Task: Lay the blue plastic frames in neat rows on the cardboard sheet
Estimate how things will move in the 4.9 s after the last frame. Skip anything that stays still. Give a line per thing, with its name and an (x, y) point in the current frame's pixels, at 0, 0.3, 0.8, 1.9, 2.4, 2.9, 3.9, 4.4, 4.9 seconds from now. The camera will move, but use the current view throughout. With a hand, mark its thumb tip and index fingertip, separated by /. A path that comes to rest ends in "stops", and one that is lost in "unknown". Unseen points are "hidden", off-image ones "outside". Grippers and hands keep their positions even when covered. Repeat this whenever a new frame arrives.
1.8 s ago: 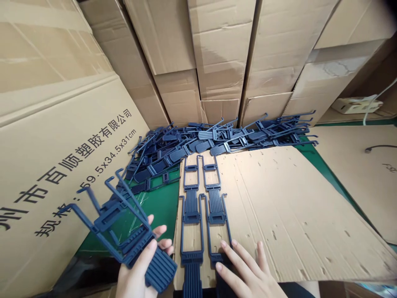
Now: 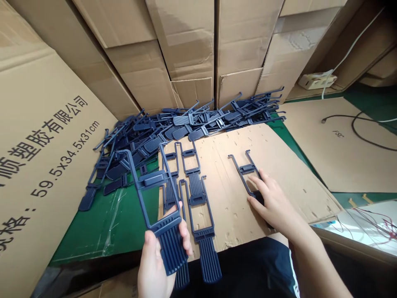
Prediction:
blue plastic frame: (253, 184) (232, 174) (215, 161) (211, 161) stops
blue plastic frame: (161, 207) (150, 211) (145, 216) (227, 202) (253, 212) (235, 227) (228, 219) stops
left hand: (151, 229)/(174, 207) (142, 238)/(168, 210) (135, 245)/(165, 216) (228, 232)/(211, 206) (272, 281)/(255, 248) (253, 284)/(252, 253) (252, 276)/(251, 281) outside unknown
right hand: (250, 194)/(248, 177) (228, 181)/(224, 167) (210, 166)/(207, 150) (237, 211)/(232, 185) (260, 204)/(258, 186) (242, 222)/(238, 200) (235, 219)/(234, 199) (235, 221)/(233, 198) (281, 207)/(275, 187)

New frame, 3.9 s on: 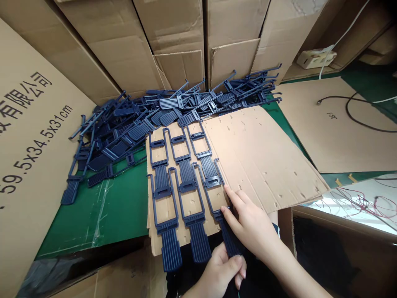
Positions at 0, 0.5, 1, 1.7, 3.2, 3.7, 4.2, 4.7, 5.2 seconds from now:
blue plastic frame: hidden hidden hidden hidden (108, 99) (92, 49) (305, 170) (340, 124) (256, 158)
blue plastic frame: hidden hidden hidden hidden (92, 126) (75, 106) (199, 191) (156, 191) (105, 160)
blue plastic frame: hidden hidden hidden hidden (91, 124) (69, 108) (195, 189) (153, 189) (103, 159)
left hand: (240, 256)/(239, 259) outside/(286, 297) unknown
right hand: (225, 205)/(224, 185) (225, 206)/(224, 185) (270, 191)/(265, 171) (289, 199)/(278, 188) (275, 196)/(267, 191) (295, 192)/(285, 184) (251, 154)/(261, 126) (291, 138)/(282, 120) (255, 145)/(248, 148)

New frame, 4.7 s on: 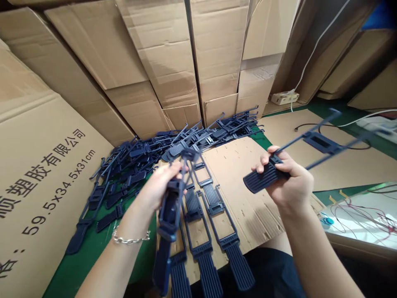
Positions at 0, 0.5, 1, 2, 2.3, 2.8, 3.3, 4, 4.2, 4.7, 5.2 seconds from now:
blue plastic frame: (301, 155) (255, 182) (233, 171) (221, 174) stops
blue plastic frame: (171, 219) (124, 194) (128, 191) (140, 192) (144, 193) (145, 188) (183, 151) (274, 181) (269, 179) (272, 183) (272, 183)
blue plastic frame: (169, 217) (122, 194) (126, 192) (138, 192) (142, 193) (138, 184) (131, 179) (131, 184) (125, 184) (122, 184) (126, 184)
left hand: (180, 163)/(183, 169) (122, 174)/(126, 172) (124, 178)/(128, 177) (135, 179)/(136, 180) (138, 177)/(141, 180) (129, 181)/(137, 181) (117, 177)/(131, 184) (122, 181)/(131, 187) (123, 181)/(128, 187) (125, 182)/(125, 188) (127, 181)/(128, 188)
right hand: (272, 166)/(264, 152) (251, 171)/(246, 173) (238, 170)/(235, 166) (221, 179)/(220, 170) (219, 176)/(218, 167) (163, 206)/(164, 198) (204, 173)/(201, 169) (286, 209)/(282, 194) (266, 200)/(263, 188) (227, 186)/(222, 175) (228, 187)/(225, 176)

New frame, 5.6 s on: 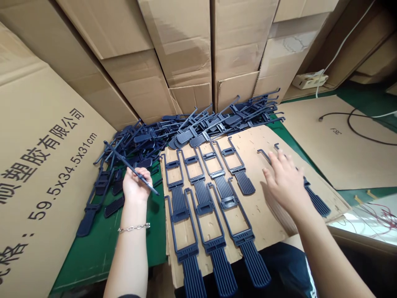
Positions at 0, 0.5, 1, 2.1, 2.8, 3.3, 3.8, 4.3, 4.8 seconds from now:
blue plastic frame: (293, 177) (287, 194) (266, 215) (260, 214) (265, 217) stops
blue plastic frame: (132, 170) (132, 169) (133, 169) (137, 168) (199, 199) (237, 202) (286, 155) (263, 155) (255, 158)
left hand: (131, 167)/(134, 175) (128, 168)/(133, 174) (130, 167)/(135, 174) (133, 167)/(138, 172) (189, 207)/(193, 192) (202, 241)/(202, 219) (128, 227)/(119, 220) (145, 219)/(107, 216) (144, 219)/(118, 212)
right hand: (263, 169)/(266, 154) (274, 189)/(285, 168) (258, 214)/(264, 193) (253, 210)/(257, 191) (221, 246)/(226, 193) (237, 231)/(243, 202) (280, 160)/(287, 150) (260, 160)/(266, 146) (255, 167)/(258, 147)

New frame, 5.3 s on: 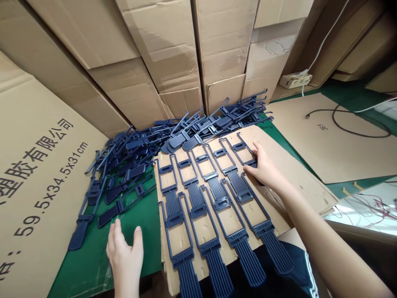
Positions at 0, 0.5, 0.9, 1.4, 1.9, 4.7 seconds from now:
left hand: (138, 225)/(116, 219) (139, 225)/(120, 218) (132, 216)/(118, 205) (142, 173)/(142, 164) (132, 177)/(130, 162) (133, 213)/(131, 207)
right hand: (245, 166)/(255, 141) (244, 167)/(252, 143) (262, 162)/(271, 140) (337, 197)/(346, 179) (350, 204)/(347, 199) (282, 218)/(291, 195)

